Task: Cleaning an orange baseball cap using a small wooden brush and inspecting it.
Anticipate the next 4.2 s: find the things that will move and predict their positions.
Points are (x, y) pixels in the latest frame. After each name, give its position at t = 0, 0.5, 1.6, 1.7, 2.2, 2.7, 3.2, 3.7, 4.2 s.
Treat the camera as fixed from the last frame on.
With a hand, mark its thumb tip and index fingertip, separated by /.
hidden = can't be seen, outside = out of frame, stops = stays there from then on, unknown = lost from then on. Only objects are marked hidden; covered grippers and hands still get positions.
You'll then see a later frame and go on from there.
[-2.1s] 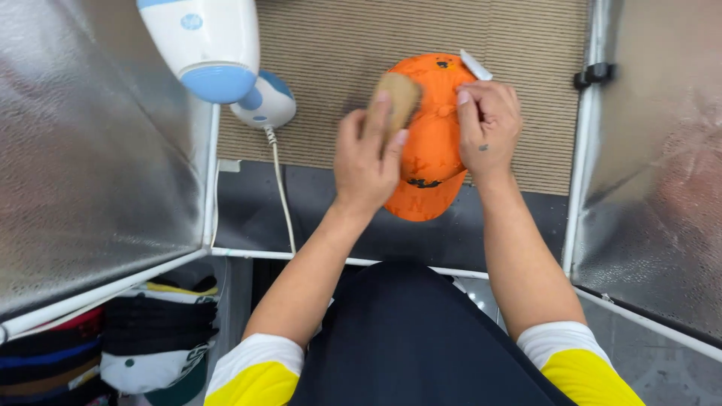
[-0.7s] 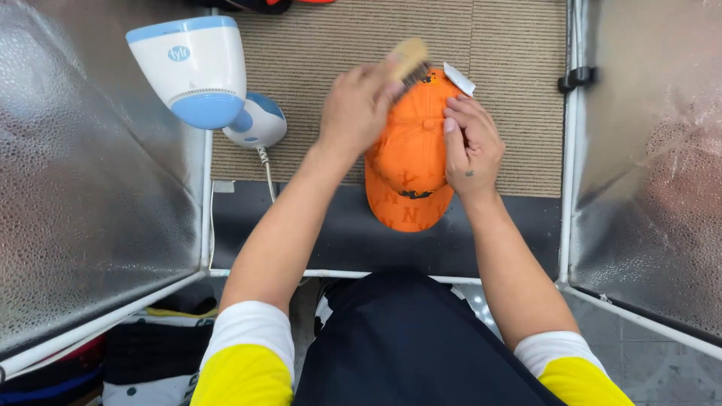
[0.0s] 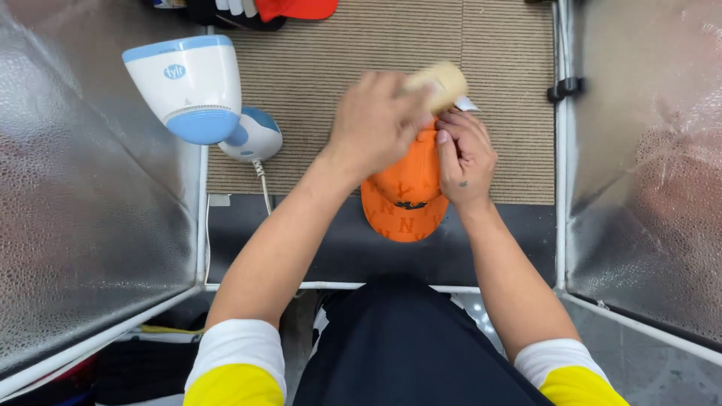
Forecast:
small wooden brush: (434, 87) (403, 51) (414, 72) (372, 72) (401, 81) (376, 124) (348, 150) (350, 105) (397, 75)
left hand: (424, 110)/(426, 85) (398, 79)/(390, 62) (408, 97)/(401, 73) (371, 88)/(363, 81) (401, 111)/(389, 86) (372, 155)/(353, 126) (346, 166)/(330, 146) (360, 136)/(347, 119) (385, 98)/(380, 74)

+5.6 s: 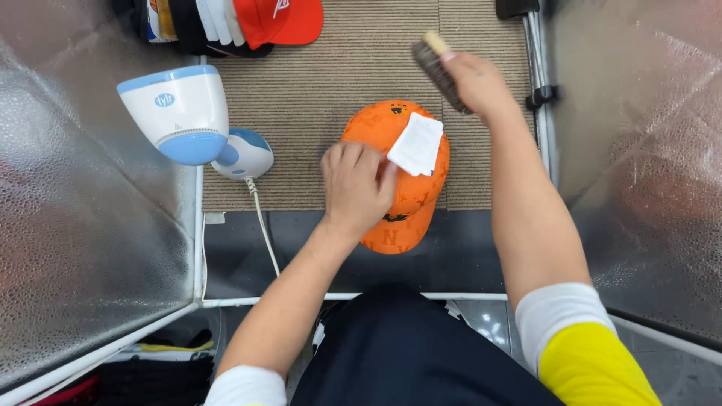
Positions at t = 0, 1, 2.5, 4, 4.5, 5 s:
small wooden brush: (440, 70) (489, 107) (396, 97) (462, 163) (447, 126) (448, 138)
left hand: (393, 163)/(386, 155) (404, 104)/(382, 53) (390, 135)/(391, 129) stops
right hand: (447, 55)/(443, 67) (496, 111)/(505, 84) (410, 83)/(405, 74) (460, 173)/(466, 159) (442, 157)/(450, 128) (457, 159)/(467, 130)

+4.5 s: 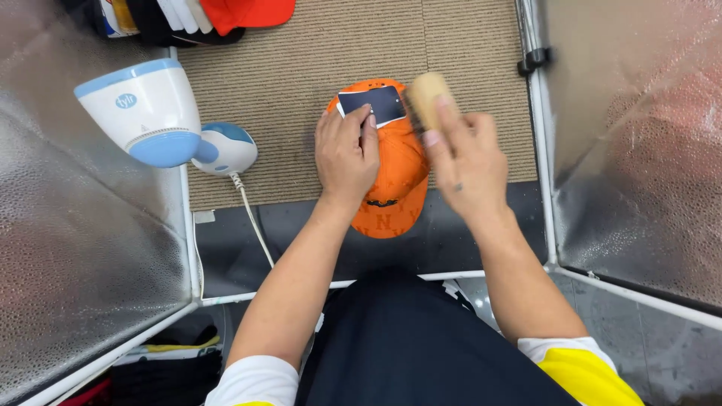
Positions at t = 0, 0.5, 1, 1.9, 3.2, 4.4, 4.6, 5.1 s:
small wooden brush: (429, 105) (431, 117) (437, 105) (462, 141) (457, 180) (425, 191) (371, 227) (406, 206)
orange baseball cap with tags: (389, 158) (385, 155) (393, 160) (377, 165) hidden (375, 165) stops
left hand: (370, 117)/(366, 109) (369, 117)/(366, 108) (371, 116)/(369, 107) (376, 82)/(363, 51) unknown
right hand: (425, 138)/(432, 106) (442, 139)/(451, 107) (438, 124)/(441, 102) (459, 166)/(472, 138) (467, 196)/(470, 173) (424, 200)/(435, 187) (385, 213)/(390, 217) (424, 204)/(419, 189)

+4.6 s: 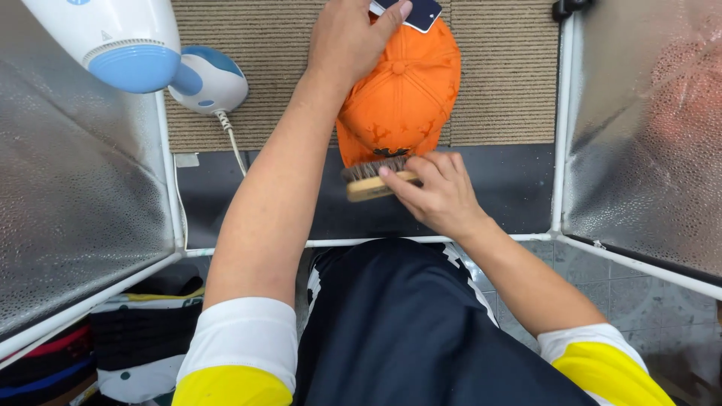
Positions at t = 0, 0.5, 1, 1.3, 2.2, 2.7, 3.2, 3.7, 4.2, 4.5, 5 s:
small wooden brush: (379, 179) (417, 159) (454, 143) (409, 172) (505, 89) (459, 94) (531, 95) (346, 130) (443, 138) (284, 108) (323, 116)
orange baseball cap with tags: (396, 98) (394, 100) (397, 100) (398, 100) (402, 94) (397, 94) (407, 87) (407, 87) (393, 90) (390, 99) (395, 96)
left hand: (402, 5)/outside (399, 3)/outside (399, 4)/outside (399, 4)/outside (399, 1)/outside (399, 2)/outside outside/(329, 5) (381, 149)/(329, 119) (429, 164)/(427, 111) (320, 127)/(271, 95) (334, 149)/(302, 123)
right hand: (397, 164)/(402, 169) (436, 158)/(434, 140) (463, 157)/(462, 131) (433, 168)/(427, 152) (505, 107)/(509, 88) (450, 131)/(490, 83) (496, 118)/(548, 81) (361, 175)/(373, 140) (362, 25)/(346, 11) (354, 17)/(340, 9) (356, 21)/(344, 12)

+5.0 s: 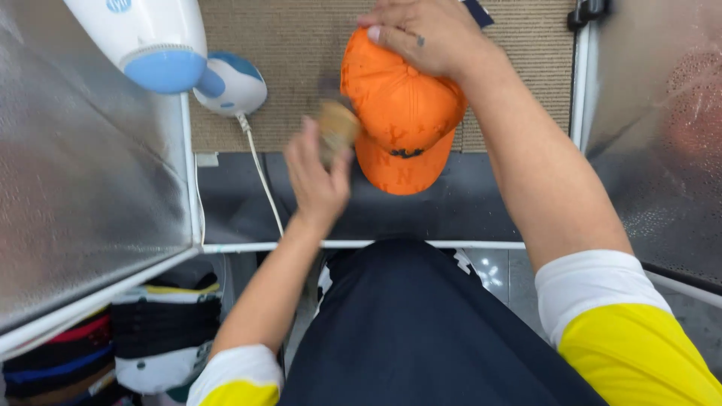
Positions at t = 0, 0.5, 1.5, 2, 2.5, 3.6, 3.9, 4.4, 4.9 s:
small wooden brush: (335, 126) (402, 180) (357, 155) (358, 167) (386, 176) (325, 105) (390, 75) (344, 3) (419, 23)
orange baseball cap with tags: (404, 107) (403, 107) (392, 112) (393, 116) (393, 109) (389, 112) (396, 105) (399, 96) (403, 103)
left hand: (345, 158)/(315, 132) (393, 183)/(402, 177) (330, 152)/(349, 141) (351, 177)/(353, 162) (382, 176)/(395, 172) (337, 123)/(304, 101) (383, 112)/(359, 66) (364, 54)/(345, 19) (405, 47)/(396, 5)
right hand: (368, 38)/(357, 30) (368, 39)/(357, 30) (367, 40)/(357, 29) (365, 39)/(356, 28) (365, 38)/(355, 29) outside (417, 86)/(412, 81) (412, 102)/(409, 99) (372, 142)/(390, 100)

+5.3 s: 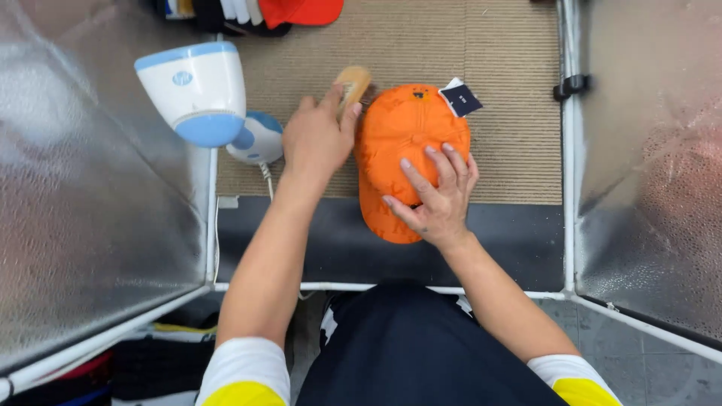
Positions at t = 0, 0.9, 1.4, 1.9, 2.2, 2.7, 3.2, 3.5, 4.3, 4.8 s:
small wooden brush: (351, 88) (355, 111) (426, 111) (378, 122) (335, 152) (417, 130) (395, 140) (450, 146) (514, 113) (476, 108)
left hand: (360, 113)/(344, 96) (355, 108)/(344, 110) (414, 137)/(411, 102) (375, 151)/(352, 121) (342, 164)/(331, 158) (402, 149)/(393, 119) (389, 164)/(379, 133) (411, 114)/(412, 89) (473, 101)/(459, 20) (411, 153)/(426, 134)
right hand: (382, 196)/(399, 163) (386, 196)/(401, 166) (384, 197)/(401, 168) (384, 199)/(399, 167) (386, 198)/(400, 165) (384, 199)/(401, 166) (412, 200)/(435, 157) (445, 176)/(453, 127) (528, 109)/(524, 89) (481, 101)/(477, 84)

